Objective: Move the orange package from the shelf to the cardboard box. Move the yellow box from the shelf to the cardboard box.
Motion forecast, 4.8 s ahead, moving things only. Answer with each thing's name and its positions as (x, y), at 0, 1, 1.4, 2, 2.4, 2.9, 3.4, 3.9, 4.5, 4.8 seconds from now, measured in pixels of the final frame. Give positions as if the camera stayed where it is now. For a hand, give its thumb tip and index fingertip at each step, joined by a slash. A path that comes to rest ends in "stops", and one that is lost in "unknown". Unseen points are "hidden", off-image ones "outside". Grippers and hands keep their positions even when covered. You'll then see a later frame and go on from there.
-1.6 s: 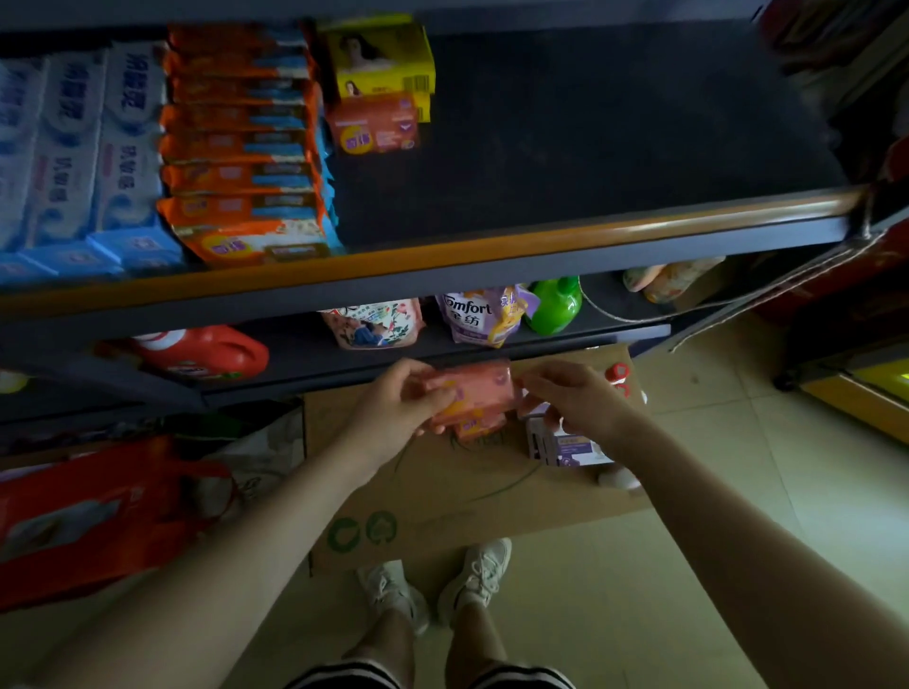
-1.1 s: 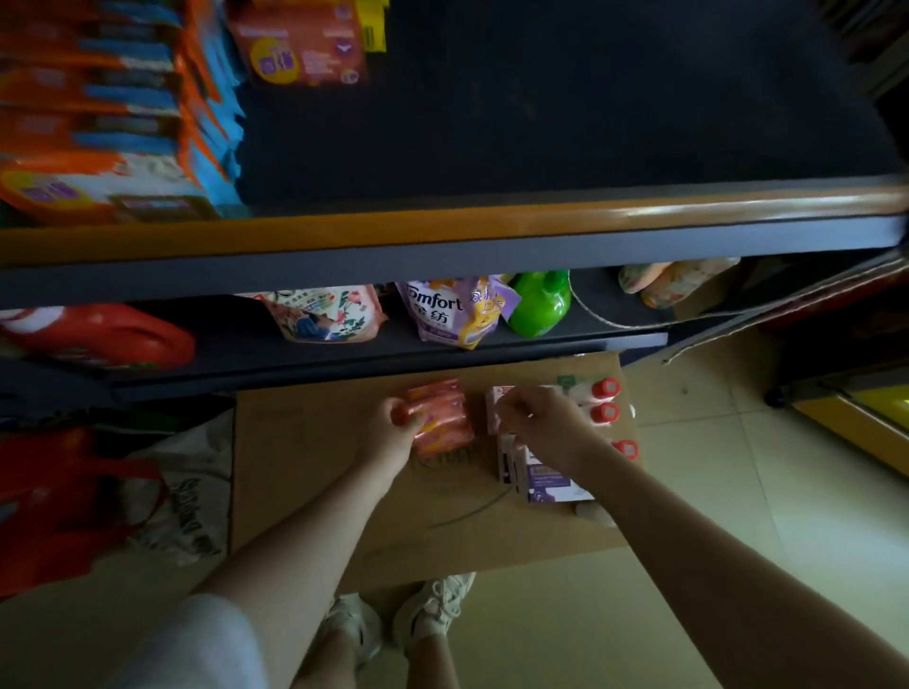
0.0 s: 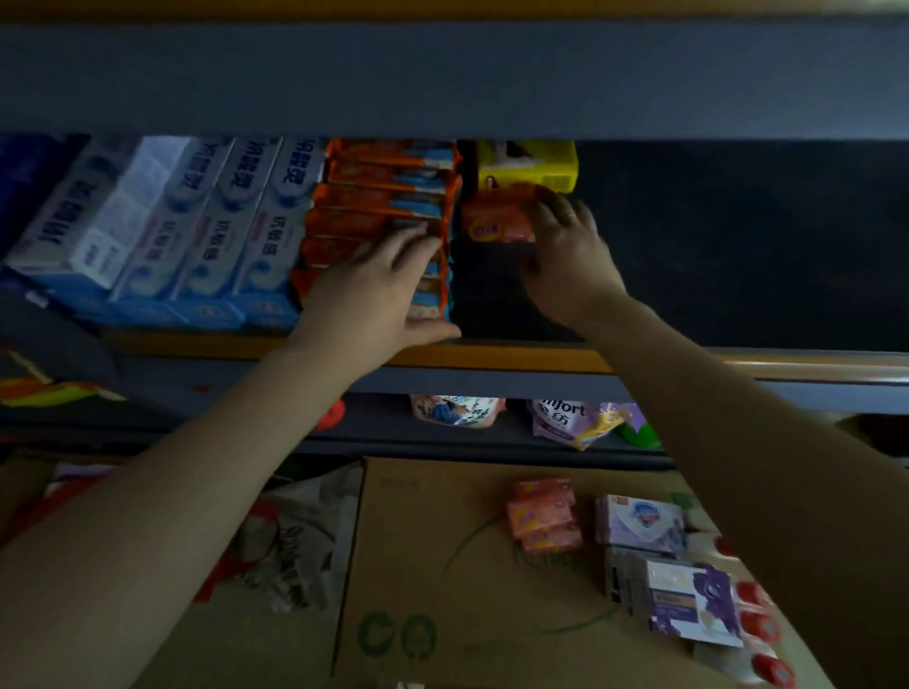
small pink-orange soap pack: (503, 216) (524, 422) (534, 479) (544, 580) (552, 598) (522, 571) (548, 576) stops
yellow soap box: (527, 159) (527, 159) (527, 159) (527, 159) (527, 159) (527, 159) (527, 159) (527, 159) (513, 184) (514, 214)
left hand: (454, 325)/(430, 230) (503, 452)/(510, 363) (516, 531)/(521, 454) (554, 615)/(538, 597) (550, 606)/(576, 633) (548, 594)/(520, 584) (545, 576)/(535, 541) (434, 345)/(411, 215) (441, 353)/(439, 219) (440, 353)/(432, 223)
right hand: (526, 255)/(529, 191) (563, 439)/(519, 414) (611, 484)/(597, 475) (655, 548)/(642, 555) (637, 545)/(626, 550) (612, 539)/(600, 541) (627, 519)/(614, 510) (553, 258)/(523, 236) (521, 228)/(561, 158) (516, 269)/(558, 202)

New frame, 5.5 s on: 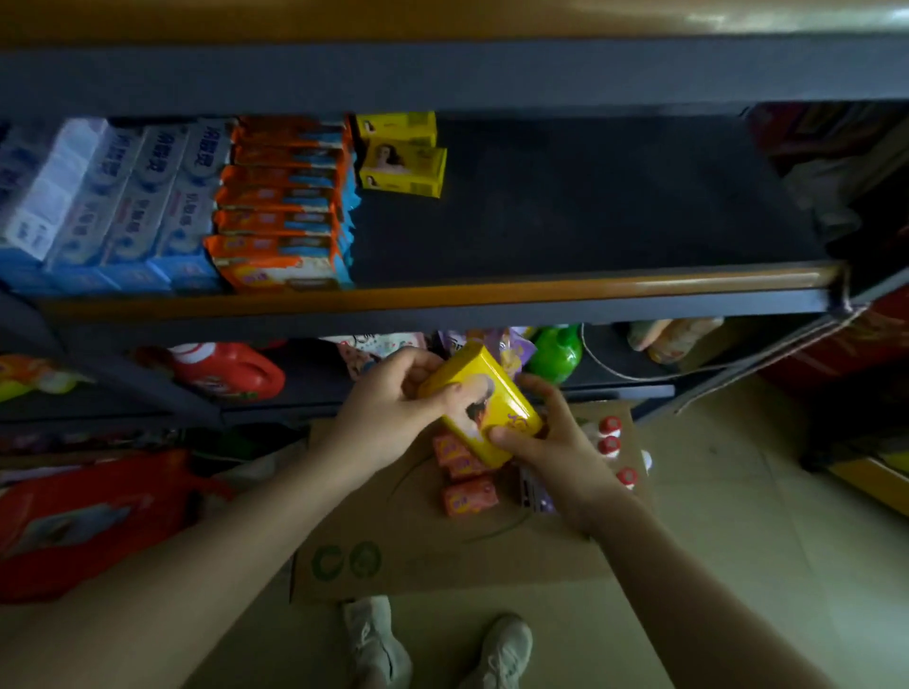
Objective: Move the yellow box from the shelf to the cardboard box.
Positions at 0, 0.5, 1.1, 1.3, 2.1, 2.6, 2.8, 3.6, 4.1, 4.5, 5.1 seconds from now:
yellow soap box: (480, 403) (554, 466) (559, 506) (541, 511) (515, 548) (532, 538) stops
yellow soap box: (403, 168) (403, 168) (403, 168) (403, 168) (403, 168) (403, 168) (403, 168) (400, 167) (397, 217) (398, 250) (411, 385)
left hand: (478, 394)/(456, 374) (520, 485)/(517, 443) (536, 506)/(547, 524) (492, 473)/(525, 501) (504, 597)/(498, 534) (494, 516)/(502, 493) (446, 413)/(452, 384) (354, 297)/(322, 184) (355, 297)/(319, 194) (344, 238)/(338, 211) (386, 392)/(382, 367)
right hand: (480, 439)/(504, 381) (566, 493)/(585, 450) (573, 465)/(560, 466) (546, 457)/(556, 496) (559, 545)/(555, 542) (557, 504)/(552, 505) (520, 427)/(511, 429) (409, 211)/(405, 151) (385, 251)/(417, 207) (383, 306)/(401, 213) (398, 410)/(433, 338)

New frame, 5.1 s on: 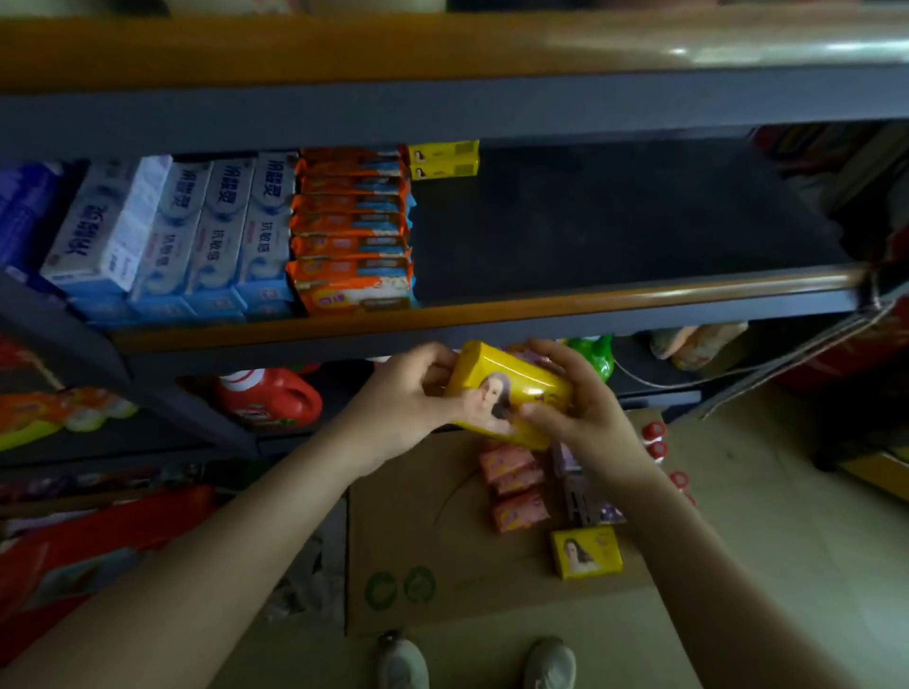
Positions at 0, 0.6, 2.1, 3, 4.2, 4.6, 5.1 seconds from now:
yellow soap box: (508, 393) (571, 421) (587, 551) stops
yellow soap box: (443, 151) (443, 151) (443, 151) (443, 151) (453, 208) (511, 250) (511, 362)
left hand: (497, 400)/(479, 378) (561, 456)/(543, 408) (545, 536)/(536, 522) (436, 254)/(398, 197) (426, 254)/(402, 207) (466, 256)/(456, 239) (496, 345)/(490, 349)
right hand: (510, 417)/(522, 349) (605, 433)/(601, 402) (641, 485)/(626, 487) (480, 214)/(475, 203) (446, 229)/(467, 198) (496, 304)/(525, 224) (549, 385)/(537, 378)

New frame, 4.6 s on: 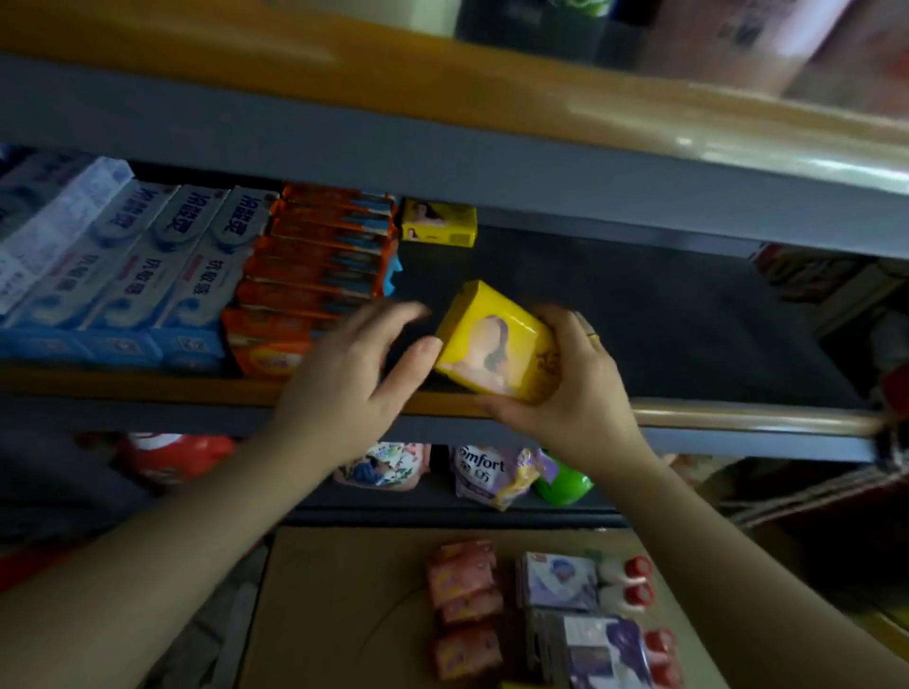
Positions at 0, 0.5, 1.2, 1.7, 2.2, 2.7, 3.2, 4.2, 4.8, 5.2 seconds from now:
yellow soap box: (497, 344) (473, 496) (609, 654) outside outside stops
yellow soap box: (439, 223) (439, 223) (439, 223) (439, 223) (439, 223) (439, 223) (439, 223) (434, 234) (447, 276) (448, 494)
left hand: (439, 342)/(433, 316) (461, 461)/(454, 462) (568, 635)/(553, 620) outside/(511, 684) outside/(499, 669) (500, 552)/(506, 512) (424, 310)/(396, 252) (396, 331)/(374, 314) (391, 333)/(369, 317) (415, 447)/(419, 400)
right hand: (471, 402)/(518, 311) (525, 535)/(509, 508) (622, 618)/(615, 582) outside outside (612, 617)/(601, 615) (507, 310)/(491, 301) (450, 235)/(460, 184) (461, 308)/(471, 233) (444, 467)/(484, 393)

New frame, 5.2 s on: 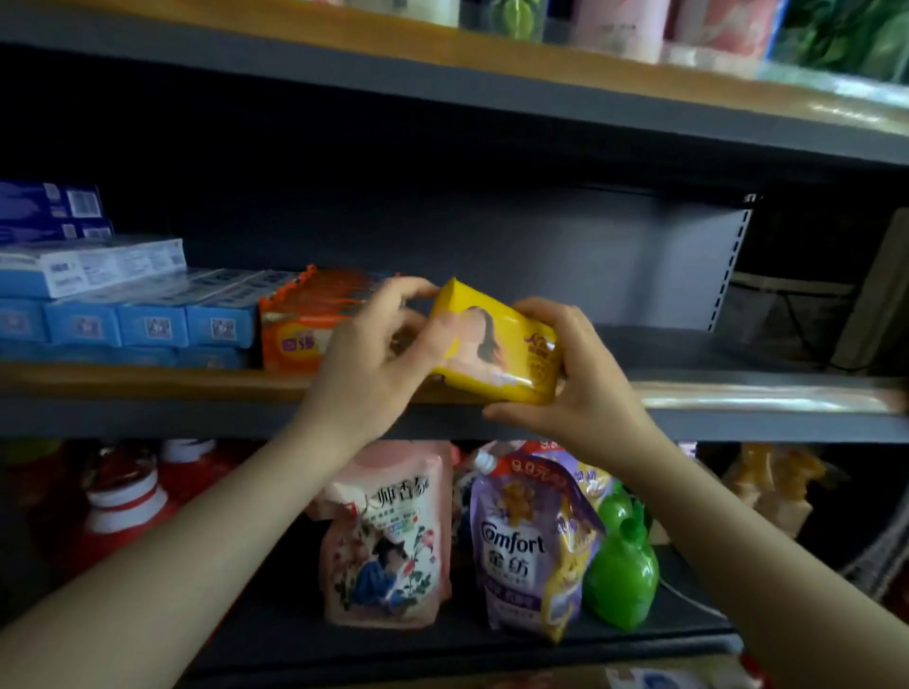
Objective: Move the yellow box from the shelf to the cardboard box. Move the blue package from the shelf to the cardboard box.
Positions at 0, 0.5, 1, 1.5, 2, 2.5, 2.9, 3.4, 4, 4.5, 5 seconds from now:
yellow soap box: (494, 345) (524, 459) (546, 510) (525, 550) outside outside outside stops
orange and blue soap package: (305, 341) (305, 341) (305, 341) (305, 341) (305, 341) (305, 341) (305, 341) (305, 341) (341, 338) (378, 333) (299, 353)
left hand: (453, 315)/(451, 296) (487, 481)/(488, 430) (525, 550)/(528, 502) (485, 531)/(537, 604) outside/(580, 665) outside outside (311, 437)/(291, 362) (271, 448)/(249, 357) (275, 446)/(250, 354) (283, 376)/(279, 298)
right hand: (479, 417)/(508, 309) (542, 489)/(557, 436) (569, 579)/(567, 439) (553, 501)/(537, 515) outside/(615, 669) outside outside/(579, 677) (412, 404)/(401, 393) (374, 331)/(376, 303) (392, 346)/(409, 304) (372, 395)/(380, 349)

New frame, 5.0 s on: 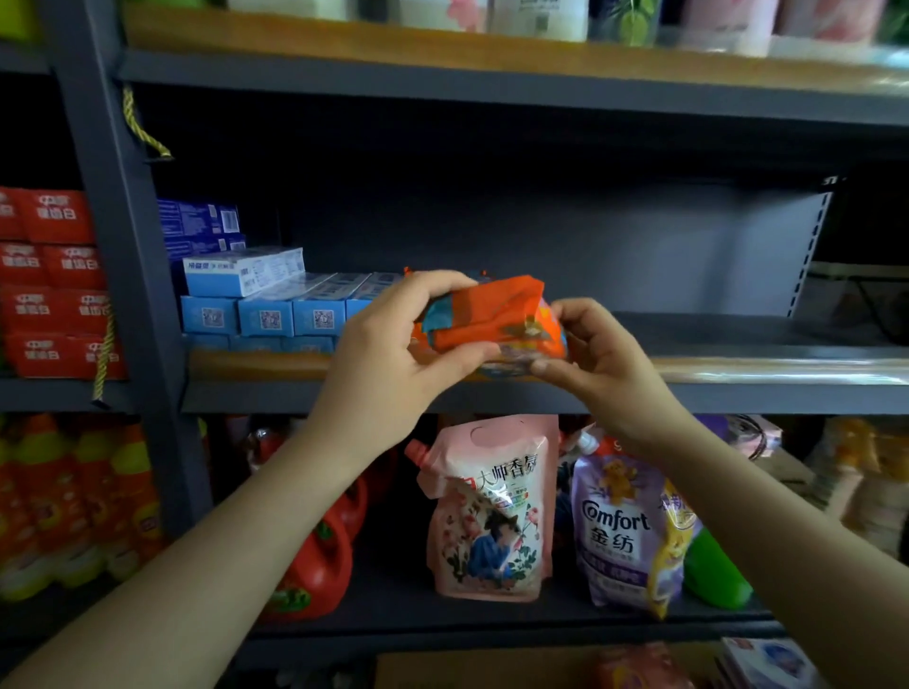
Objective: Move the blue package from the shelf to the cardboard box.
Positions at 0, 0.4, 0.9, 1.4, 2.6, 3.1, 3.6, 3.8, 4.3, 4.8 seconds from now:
orange and blue soap package: (490, 327) (485, 360) (495, 409) (518, 460) (524, 686) outside outside stops
orange and blue soap package: (457, 318) (457, 318) (457, 318) (457, 318) (457, 318) (457, 318) (457, 318) (457, 318) (462, 322) (462, 299)
left hand: (496, 342)/(483, 280) (445, 388)/(431, 336) (455, 431)/(460, 395) (449, 428)/(473, 444) outside/(485, 655) (513, 681)/(497, 656) (495, 561)/(492, 527) (417, 426)/(400, 363) (405, 421)/(383, 339) (406, 421)/(382, 340)
right hand: (525, 369)/(537, 327) (533, 389)/(548, 324) (526, 408)/(522, 345) (551, 414)/(541, 445) (582, 611)/(580, 612) (594, 618)/(593, 626) (546, 528)/(537, 526) (526, 390)/(509, 378) (488, 313)/(473, 279) (490, 314)/(486, 272)

